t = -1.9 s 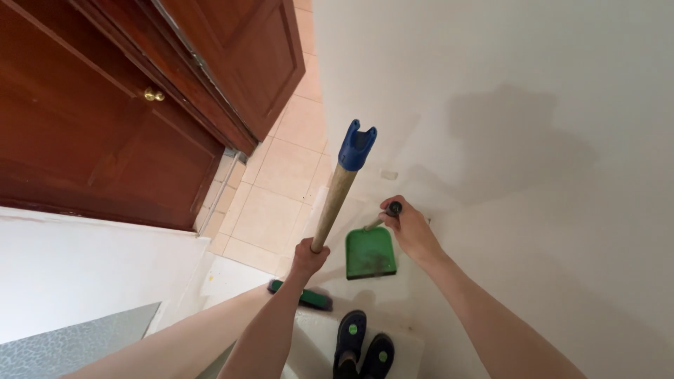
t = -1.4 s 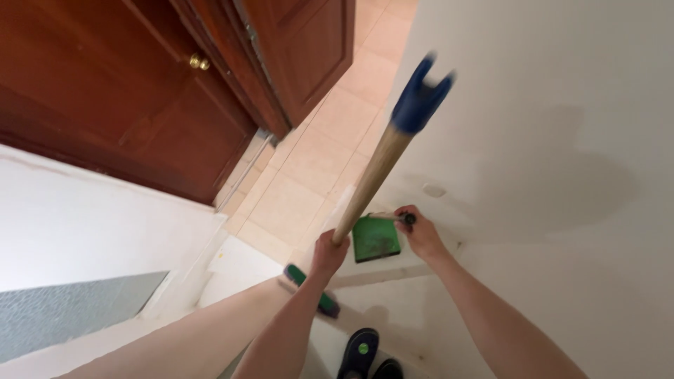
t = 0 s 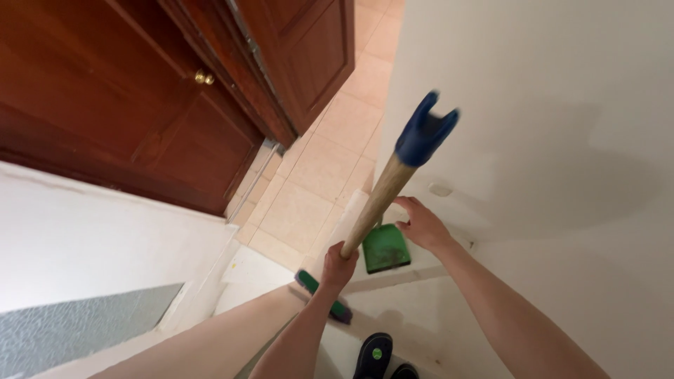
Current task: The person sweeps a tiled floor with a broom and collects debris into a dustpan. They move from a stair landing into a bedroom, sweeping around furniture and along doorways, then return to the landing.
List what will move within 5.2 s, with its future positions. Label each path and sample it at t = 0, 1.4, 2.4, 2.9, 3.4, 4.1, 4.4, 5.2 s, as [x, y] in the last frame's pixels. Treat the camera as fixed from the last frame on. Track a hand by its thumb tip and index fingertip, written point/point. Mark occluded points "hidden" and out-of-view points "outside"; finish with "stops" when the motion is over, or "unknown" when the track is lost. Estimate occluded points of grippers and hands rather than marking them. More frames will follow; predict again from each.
green broom with wooden handle and blue cap: [360, 230] [346, 221] [378, 224] [421, 304] [537, 372] outside [580, 334] outside
green long-handled dustpan: [385, 247] [385, 247] [408, 244] stops
left hand: [356, 249]/[352, 255] [352, 241]/[350, 245] [374, 251]/[368, 245] [381, 296]/[384, 288] [484, 343]/[479, 342] [515, 356]/[505, 351] [522, 307]/[515, 307] [514, 364]/[506, 360]
right hand: [397, 225]/[392, 203] [415, 215]/[411, 216] [416, 257]/[422, 198] [523, 302]/[528, 349] outside outside outside outside

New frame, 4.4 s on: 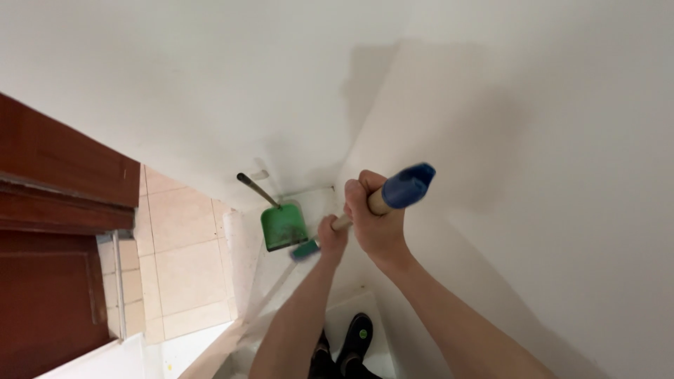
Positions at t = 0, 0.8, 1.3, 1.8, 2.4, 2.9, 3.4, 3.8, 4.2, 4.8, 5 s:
green broom with wooden handle and blue cap: [342, 222] [370, 246] [333, 206] [256, 217] [204, 220] [179, 230] [169, 248] [155, 257] [158, 253] [176, 248] [181, 241]
green long-handled dustpan: [283, 225] [283, 225] [283, 225] [283, 225] [283, 225] [271, 226] [222, 230] [218, 238] [230, 235] stops
left hand: [343, 221]/[338, 225] [369, 257]/[366, 258] [336, 207]/[331, 209] [269, 227]/[265, 234] [220, 241]/[215, 245] [203, 246]/[200, 250] [194, 257]/[193, 260] [170, 264]/[175, 263] [166, 260]/[174, 259] [187, 261]/[184, 266] [192, 256]/[195, 256]
right hand: [346, 179]/[367, 212] [397, 177]/[405, 207] [342, 169]/[361, 202] [232, 196]/[223, 171] [258, 190]/[252, 171] [203, 179]/[217, 177] [139, 197]/[144, 191] [147, 223]/[147, 216] [155, 233]/[154, 231] [156, 243]/[136, 234] [128, 262]/[96, 243]

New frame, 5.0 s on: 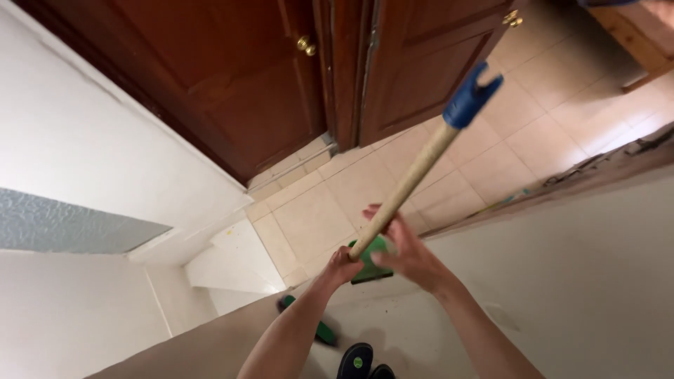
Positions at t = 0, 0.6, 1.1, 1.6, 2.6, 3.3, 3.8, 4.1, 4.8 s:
green broom with wooden handle and blue cap: [369, 235] [398, 330] outside outside [516, 361] outside outside outside [473, 283]
left hand: [358, 254]/[357, 256] [369, 323]/[371, 313] outside outside [474, 336]/[470, 341] [482, 365]/[478, 355] outside outside/[514, 376] [450, 299]/[440, 286]
right hand: [369, 261]/[374, 206] [477, 336]/[467, 364] outside outside [598, 378]/outside outside outside outside [505, 289]/[524, 322]

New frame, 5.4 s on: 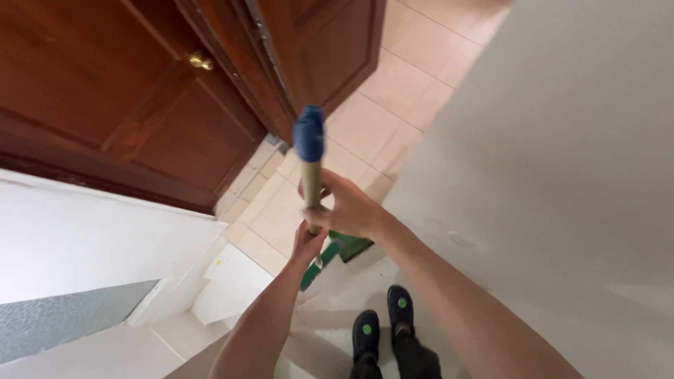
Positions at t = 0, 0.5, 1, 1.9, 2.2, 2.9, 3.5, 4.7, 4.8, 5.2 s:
green broom with wooden handle and blue cap: [314, 211] [271, 206] [270, 214] [238, 228] [233, 219] [229, 234] [268, 210] [397, 215] [402, 215] [376, 199]
green long-handled dustpan: [351, 244] [351, 244] [346, 230] [293, 207] [288, 210] [281, 210] [295, 211] stops
left hand: [331, 231]/[324, 226] [293, 224]/[293, 222] [277, 228]/[278, 225] [250, 230]/[252, 235] [244, 224]/[243, 226] [242, 236]/[244, 239] [289, 228]/[281, 216] [399, 211]/[389, 212] [401, 210]/[393, 211] [367, 203]/[370, 210]
right hand: [306, 211]/[308, 198] [341, 212]/[328, 190] [319, 206]/[315, 202] [268, 185]/[265, 181] [261, 182]/[257, 179] [237, 184]/[222, 174] [220, 179]/[240, 196] [391, 186]/[392, 196] [396, 181]/[404, 197] [369, 168]/[385, 183]

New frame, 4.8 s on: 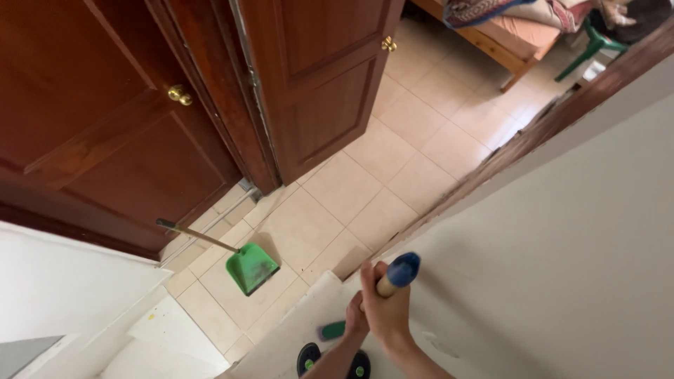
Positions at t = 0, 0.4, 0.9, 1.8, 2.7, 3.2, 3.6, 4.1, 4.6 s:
green broom with wooden handle and blue cap: [364, 305] [337, 280] [310, 278] [335, 275] [350, 285] [326, 276] [264, 279] [193, 316] [213, 309]
left hand: [365, 292]/[355, 292] [327, 277]/[330, 287] [309, 272]/[310, 282] [338, 276]/[335, 284] [360, 296]/[348, 295] [331, 279]/[330, 277] [277, 285]/[274, 283] [213, 323]/[215, 315] [224, 323]/[227, 310]
right hand: [360, 269]/[367, 292] [330, 248]/[347, 270] [306, 251]/[321, 273] [334, 245]/[349, 268] [354, 234]/[352, 260] [322, 251]/[328, 260] [245, 248]/[260, 264] [155, 306]/[174, 315] [188, 292]/[200, 299]

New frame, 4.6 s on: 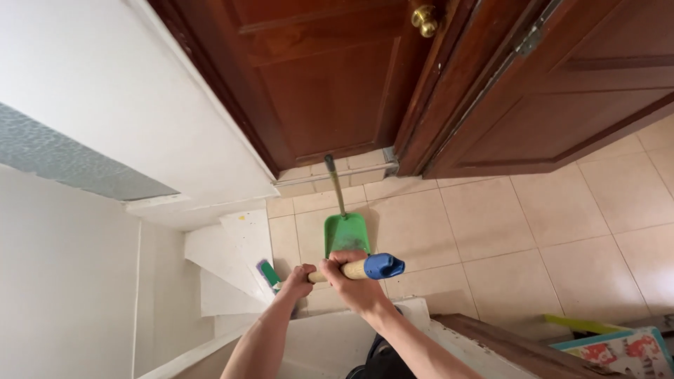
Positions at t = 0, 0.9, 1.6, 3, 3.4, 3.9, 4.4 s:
green broom with wooden handle and blue cap: [317, 277] [418, 231] [363, 204] [320, 181] [279, 197] [252, 232] [279, 231]
green long-handled dustpan: [345, 233] [345, 233] [345, 233] [345, 233] [345, 233] [346, 229] [368, 225]
left hand: [308, 284]/[317, 274] [409, 245]/[402, 242] [365, 236]/[359, 234] [328, 224]/[329, 218] [286, 221]/[296, 215] [282, 221]/[281, 223] [296, 219]/[301, 222]
right hand: [324, 263]/[334, 283] [428, 191]/[440, 202] [344, 180]/[356, 191] [305, 160]/[304, 154] [354, 176]/[350, 154] [334, 187]/[329, 177] [388, 171]/[389, 170]

